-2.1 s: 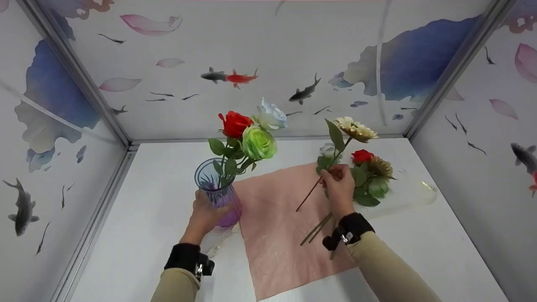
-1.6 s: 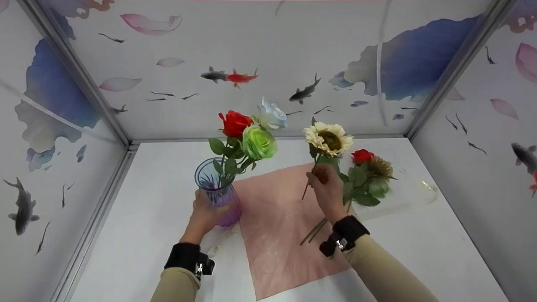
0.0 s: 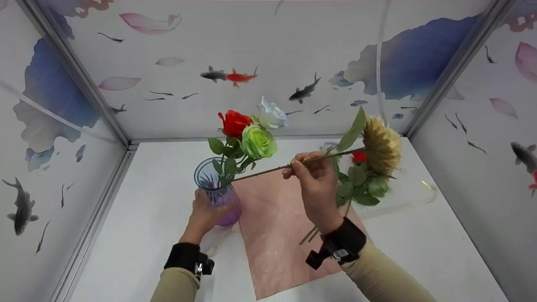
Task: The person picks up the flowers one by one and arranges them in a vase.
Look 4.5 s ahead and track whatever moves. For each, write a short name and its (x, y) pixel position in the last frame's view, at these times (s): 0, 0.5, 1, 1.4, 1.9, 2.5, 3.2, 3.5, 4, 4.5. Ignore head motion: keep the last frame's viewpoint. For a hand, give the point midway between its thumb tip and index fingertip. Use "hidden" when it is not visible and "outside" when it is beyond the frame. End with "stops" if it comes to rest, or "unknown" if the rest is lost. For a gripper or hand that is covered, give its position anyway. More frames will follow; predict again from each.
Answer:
cream sunflower: (348, 152) (335, 157) (309, 151) (296, 155) (301, 177) (305, 166) (280, 176) (274, 177) (265, 158) (258, 143)
right hand: (302, 164) (285, 168) (265, 170) (252, 174) (250, 181) (259, 169) (247, 179) (244, 178) (240, 168) (239, 162)

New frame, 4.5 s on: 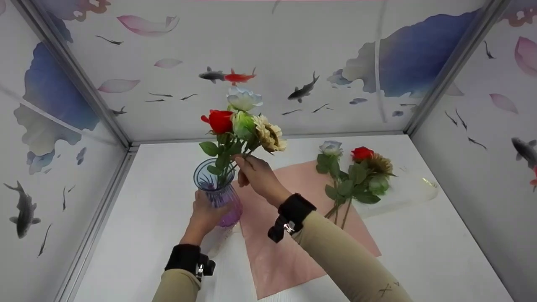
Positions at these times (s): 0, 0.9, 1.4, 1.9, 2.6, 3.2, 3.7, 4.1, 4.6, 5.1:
cream sunflower: (257, 143) (251, 142) (248, 157) stops
right hand: (238, 162) (237, 169) (247, 180) (278, 182) (322, 186) (327, 193) (328, 194) (330, 195) (332, 198) (334, 189)

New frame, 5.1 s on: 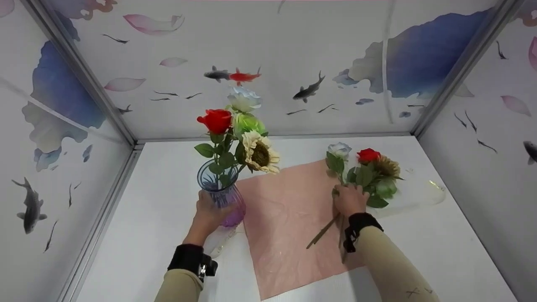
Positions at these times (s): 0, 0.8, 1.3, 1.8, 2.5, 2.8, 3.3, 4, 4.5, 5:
pale blue rose: (340, 174) (337, 168) (334, 166) (339, 152) (359, 139) (365, 140) (370, 140) (373, 139) (364, 145) (354, 149)
right hand: (338, 190) (338, 186) (341, 181) (342, 168) (351, 152) (352, 153) (353, 150) (352, 141) (343, 148) (328, 153)

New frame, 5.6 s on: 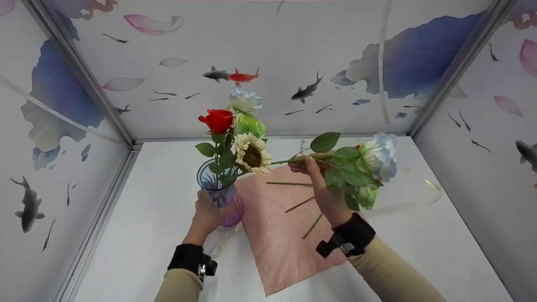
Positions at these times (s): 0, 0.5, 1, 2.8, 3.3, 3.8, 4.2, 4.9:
pale blue rose: (337, 157) (322, 152) (297, 138) hidden (256, 182) (257, 160) (258, 140) (234, 138)
right hand: (308, 160) (295, 152) (275, 145) unknown

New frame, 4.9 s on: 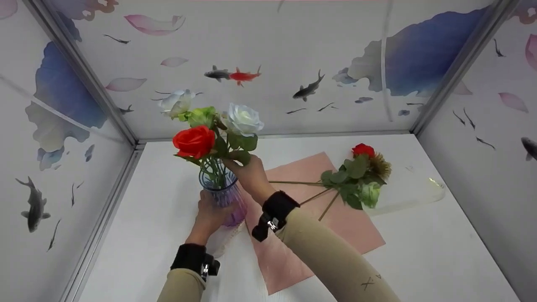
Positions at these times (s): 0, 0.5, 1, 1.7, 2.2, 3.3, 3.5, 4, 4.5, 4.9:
pale blue rose: (236, 138) (249, 144) stops
right hand: (228, 159) (240, 157) (242, 165) (288, 177) (326, 180) (342, 195) (342, 199) (344, 196) (342, 193) (346, 192)

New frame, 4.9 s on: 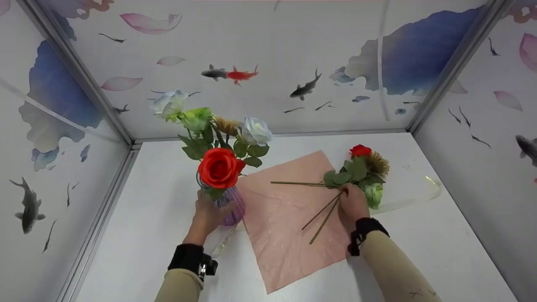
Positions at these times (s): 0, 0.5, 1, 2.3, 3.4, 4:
tan yellow sunflower: (363, 174) (364, 170) (368, 166) (362, 143) (321, 134) (294, 145)
right hand: (344, 191) (348, 182) (349, 175) (336, 146) (279, 155) (259, 164)

